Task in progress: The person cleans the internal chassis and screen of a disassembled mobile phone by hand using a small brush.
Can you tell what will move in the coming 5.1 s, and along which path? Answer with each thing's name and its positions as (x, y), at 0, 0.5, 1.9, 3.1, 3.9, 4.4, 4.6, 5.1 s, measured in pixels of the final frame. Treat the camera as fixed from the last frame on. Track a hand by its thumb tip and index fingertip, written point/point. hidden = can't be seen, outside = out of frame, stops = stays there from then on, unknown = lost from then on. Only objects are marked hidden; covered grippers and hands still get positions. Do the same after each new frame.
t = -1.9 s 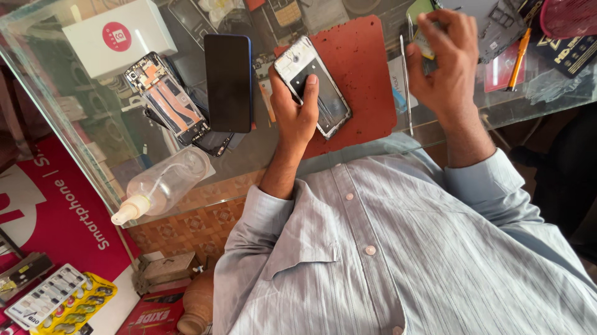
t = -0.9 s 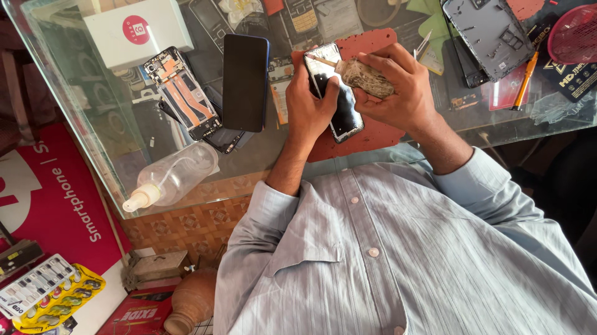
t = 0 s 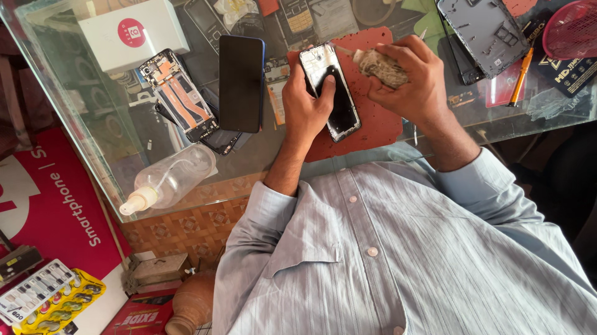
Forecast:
disassembled phone chassis with silver frame: (330, 92) (330, 91) (321, 84) (321, 82) (320, 60) (345, 91) stops
small grimy needle-tip squeeze bottle: (382, 68) (391, 82) (395, 157) (413, 140) (435, 123) (401, 89) stops
left hand: (330, 77)/(316, 54) (331, 76)/(319, 56) (321, 77)/(307, 59) (320, 75)/(305, 58) (301, 91)/(270, 74) (346, 114)/(330, 96) stops
right hand: (375, 78)/(380, 45) (384, 92)/(390, 63) (386, 168)/(390, 138) (404, 145)/(413, 121) (420, 130)/(439, 100) (392, 96)/(407, 66) stops

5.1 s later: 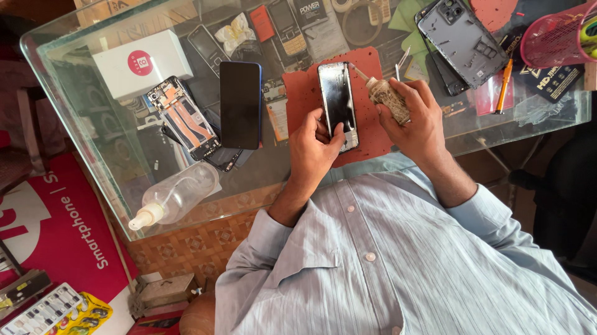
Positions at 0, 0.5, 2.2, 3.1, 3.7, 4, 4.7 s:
disassembled phone chassis with silver frame: (338, 106) (337, 109) (329, 125) stops
small grimy needle-tip squeeze bottle: (388, 100) (404, 156) (441, 85) stops
green toothbrush: hidden hidden hidden (343, 100) (360, 135) stops
left hand: (343, 126)/(327, 111) (343, 126)/(325, 110) (326, 103)/(315, 96) (325, 99)/(318, 92) (324, 95)/(316, 92) (324, 96)/(314, 95) (324, 99)/(312, 99)
right hand: (380, 107)/(392, 80) (395, 166)/(402, 140) (561, 92)/(580, 73) (345, 110)/(331, 80) (376, 147)/(353, 119) (371, 150)/(352, 115) (365, 147)/(350, 115)

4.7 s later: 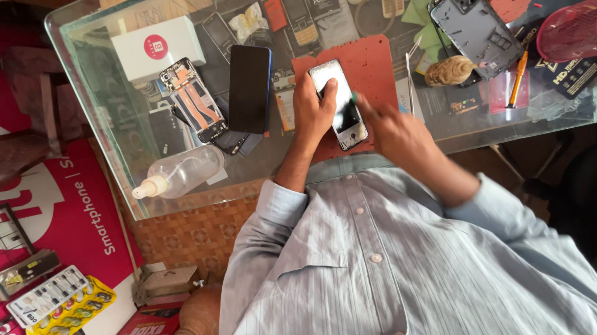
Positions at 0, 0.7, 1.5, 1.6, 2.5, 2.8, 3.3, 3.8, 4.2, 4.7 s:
green toothbrush: (368, 113) (412, 119) (422, 64) (423, 59) stops
left hand: (335, 80)/(323, 81) (334, 78)/(326, 76) (339, 77)/(331, 72) (338, 77)/(330, 71) (339, 73)/(331, 66) (339, 72)/(331, 60) (339, 71)/(332, 62) (340, 73)/(332, 66) stops
right hand: (374, 128)/(361, 95) (412, 125)/(420, 92) (383, 55)/(395, 20) (383, 48)/(390, 15) (381, 3)/outside (355, 53)/(364, 49) (346, 57)/(353, 51) stops

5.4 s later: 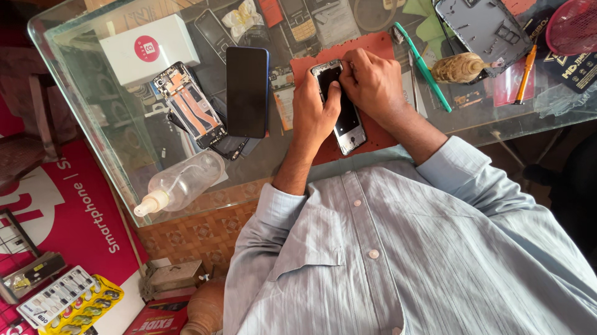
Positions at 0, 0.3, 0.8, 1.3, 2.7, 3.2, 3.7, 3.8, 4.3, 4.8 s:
left hand: (336, 83)/(328, 77) (336, 84)/(329, 75) (337, 81)/(329, 73) (338, 83)/(330, 66) (339, 82)/(331, 65) (338, 83)/(330, 67) (336, 81)/(328, 65) (335, 82)/(328, 66) (335, 86)/(328, 71) (335, 87)/(327, 71)
right hand: (345, 65)/(351, 63) (348, 82)/(356, 79) (375, 125)/(379, 122) (343, 70)/(347, 65) (345, 69)/(349, 65) (346, 75)/(353, 72) (377, 137)/(380, 133) (381, 108)/(377, 99) (432, 90)/(471, 97) (427, 65)/(465, 47)

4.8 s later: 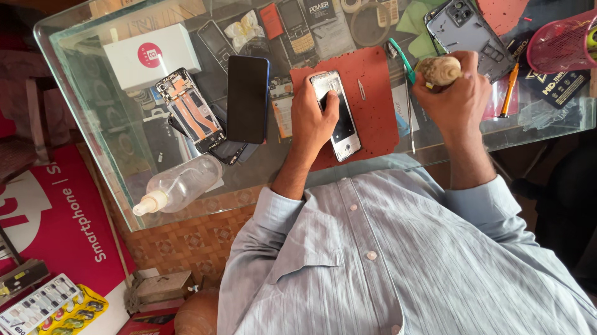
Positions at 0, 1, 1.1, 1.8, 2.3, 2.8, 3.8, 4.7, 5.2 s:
disassembled phone chassis with silver frame: (336, 115) (337, 115) (337, 115) (336, 113) (337, 111) (338, 110) (316, 99) (322, 130) (322, 133)
small grimy needle-tip squeeze bottle: (439, 72) (435, 46) stops
green toothbrush: (410, 74) (424, 78) (428, 78) (362, 93) (381, 133) (378, 131) (378, 139) (375, 151) (373, 149)
left hand: (333, 92)/(325, 76) (333, 91)/(327, 77) (333, 91)/(327, 79) (332, 89)/(324, 79) (331, 86)/(324, 80) (332, 86)/(324, 80) (304, 86)/(291, 75) (317, 123)/(295, 127) (316, 125)/(294, 131)
right hand: (420, 72)/(456, 55) (428, 89)/(441, 80) (431, 83)/(437, 80) (366, 103)/(354, 75) (389, 148)/(373, 115) (388, 150)/(372, 114) (380, 153)/(374, 118) (378, 169)/(373, 135) (373, 165)/(370, 130)

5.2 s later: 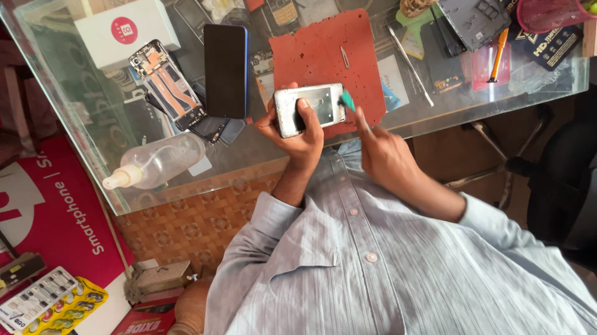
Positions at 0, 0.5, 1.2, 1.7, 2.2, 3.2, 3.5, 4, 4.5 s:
disassembled phone chassis with silver frame: (311, 109) (313, 108) (301, 70) (302, 70) (301, 68) (307, 74) (308, 70) stops
green toothbrush: (364, 125) (367, 116) (378, 107) (362, 90) (381, 115) hidden hidden (382, 55) (382, 55)
small metal scalpel blade: (345, 57) (345, 57) (345, 57) (345, 57) (345, 57) (341, 56) (345, 49) (344, 82) (341, 94)
left hand: (305, 101)/(281, 108) (307, 98)/(284, 103) (293, 49)/(273, 39) (294, 47)/(276, 36) (294, 44)/(276, 33) (301, 47)/(286, 35) (300, 44)/(286, 32) stops
right hand: (365, 143)/(361, 106) (366, 135)/(361, 98) (387, 121)/(363, 92) (368, 101)/(344, 72) (390, 131)/(364, 100) (348, 63)/(359, 60) (352, 53)/(357, 50) (352, 87)/(348, 79) (349, 93)/(354, 92)

